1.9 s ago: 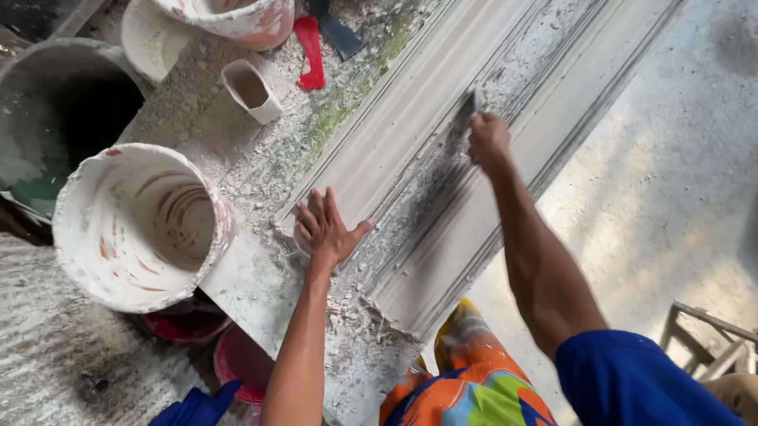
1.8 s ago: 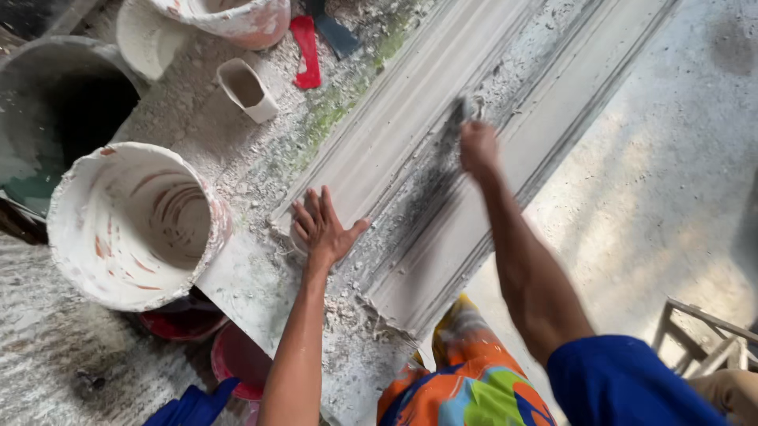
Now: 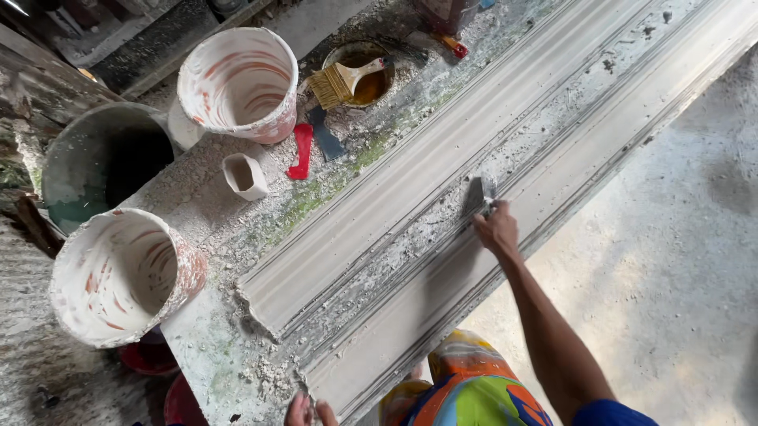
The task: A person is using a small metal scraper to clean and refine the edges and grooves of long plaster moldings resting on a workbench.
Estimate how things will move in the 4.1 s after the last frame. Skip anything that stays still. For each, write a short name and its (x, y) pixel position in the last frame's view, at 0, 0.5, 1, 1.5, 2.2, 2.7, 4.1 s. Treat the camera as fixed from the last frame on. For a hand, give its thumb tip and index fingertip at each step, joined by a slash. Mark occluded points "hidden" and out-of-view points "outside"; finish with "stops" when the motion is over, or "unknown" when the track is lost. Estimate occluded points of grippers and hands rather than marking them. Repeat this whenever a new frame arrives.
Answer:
small metal scraper: (480, 199) (449, 202) (530, 128) (602, 62) (632, 36) (598, 65) outside
left hand: (319, 404)/(296, 395) (297, 389)/(273, 379) unknown
right hand: (481, 219)/(489, 213) (444, 223)/(441, 223) (535, 148)/(528, 160) (601, 66)/(608, 72) (632, 48)/(622, 57) (593, 83)/(588, 92) outside

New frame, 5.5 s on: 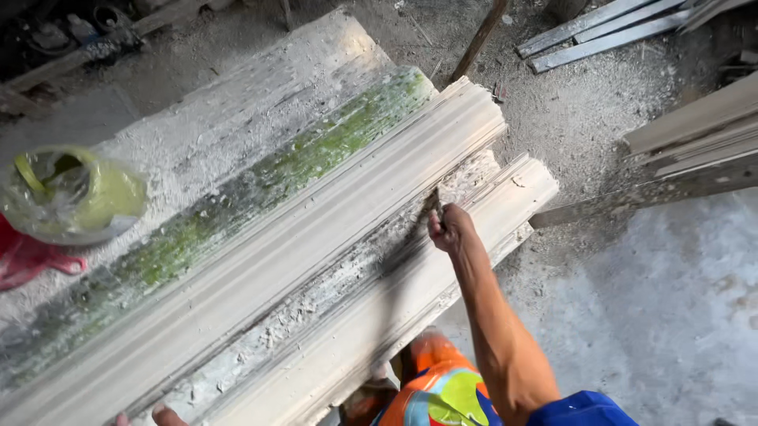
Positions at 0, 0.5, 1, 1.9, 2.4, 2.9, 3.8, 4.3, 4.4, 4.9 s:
small metal scraper: (438, 207) (501, 172) (534, 122) (486, 78) (487, 62) (529, 48) (338, 174) (327, 186) (280, 212) (368, 147)
right hand: (443, 215)/(436, 217) (512, 175)/(513, 180) (552, 140)/(556, 152) (510, 82)/(516, 85) (515, 62)/(478, 61) (547, 53)/(564, 60) (359, 169)/(350, 175) (341, 173)/(341, 173) (291, 203)/(297, 201) (385, 138)/(365, 145)

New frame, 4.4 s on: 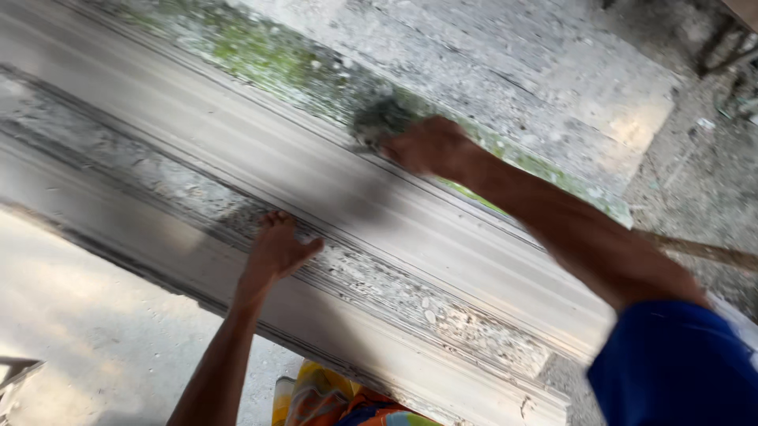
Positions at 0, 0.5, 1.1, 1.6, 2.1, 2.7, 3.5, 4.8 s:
small metal scraper: (370, 147) (499, 213) (304, 120) (225, 76) (213, 64) outside outside outside
left hand: (332, 244)/(288, 222) (329, 242)/(291, 220) (334, 244)/(294, 216) (325, 229)/(301, 223) outside outside outside outside
right hand: (385, 157)/(393, 157) (521, 231)/(500, 207) (313, 124)/(311, 116) (234, 83)/(253, 80) (211, 74)/(239, 72) outside outside outside

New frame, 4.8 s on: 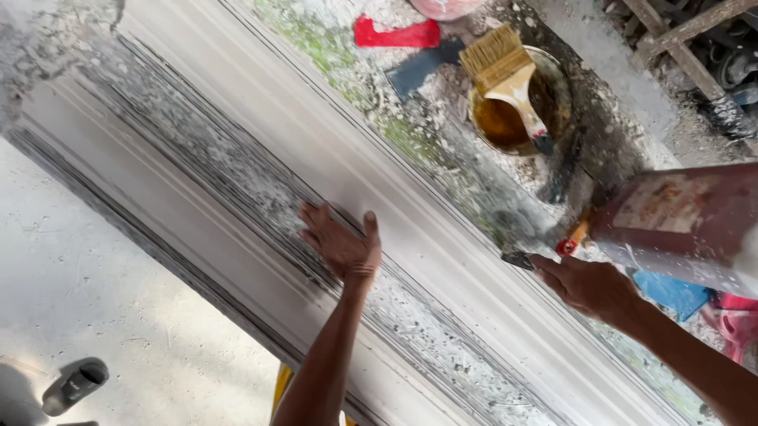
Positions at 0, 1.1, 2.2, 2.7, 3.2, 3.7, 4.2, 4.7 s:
small metal scraper: (521, 260) (275, 28) (350, 95) (286, 36) outside (542, 275) (331, 183) outside
left hand: (371, 218)/(326, 211) (198, 81)/(152, 72) (203, 78)/(152, 65) (201, 78)/(152, 66) (182, 64)/(147, 64) (188, 62)/(152, 57) (187, 74)/(156, 70) outside
right hand: (544, 283)/(533, 262) (291, 43)/(300, 39) (354, 105)/(371, 106) (288, 40)/(307, 48) outside (552, 292)/(554, 296) (326, 229)/(337, 202) outside

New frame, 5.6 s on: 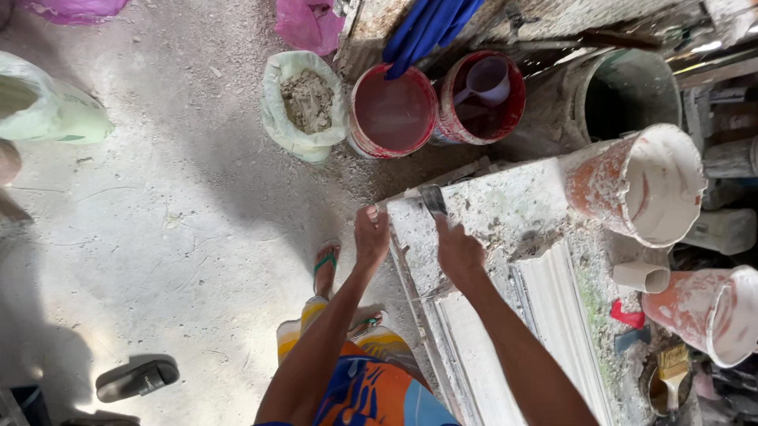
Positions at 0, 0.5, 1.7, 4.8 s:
small metal scraper: (435, 202) (415, 195) (455, 320) (630, 418)
left hand: (385, 214)/(375, 210) (390, 175)/(398, 186) (415, 247)/(399, 239) (311, 295)/(297, 259)
right hand: (448, 253)/(442, 225) (448, 212)/(435, 210) (452, 360)/(458, 346) outside

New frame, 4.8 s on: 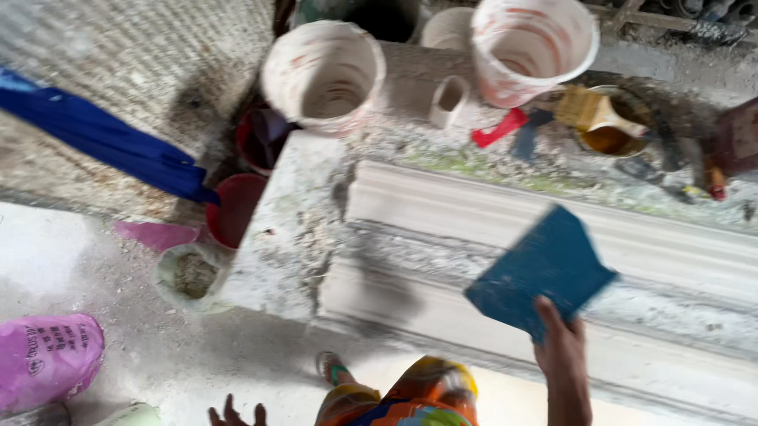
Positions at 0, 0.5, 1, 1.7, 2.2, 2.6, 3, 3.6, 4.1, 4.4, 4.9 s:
flat blue plastic scraper: (540, 276) (304, 192) (289, 156) (304, 281) (310, 277) (315, 261) (230, 266) (233, 283) (242, 208) (242, 236) (229, 261)
left hand: (260, 404)/(222, 394) (195, 412)/(170, 409) (186, 311)/(173, 299) (266, 218)/(277, 212) (268, 219)/(280, 210) (274, 226)/(287, 217) (200, 254)/(216, 252) (133, 300)/(139, 301) (150, 317)/(166, 316) (226, 291)/(250, 298) (233, 288)/(256, 299)
right hand: (546, 306)/(549, 300) (323, 223)/(318, 206) (307, 177)/(304, 173) (286, 311)/(300, 294) (290, 319)/(301, 315) (308, 284)/(321, 294) (224, 288)/(233, 295) (242, 296)/(232, 290) (242, 238)/(260, 258) (240, 265)/(253, 265) (223, 292)/(237, 292)

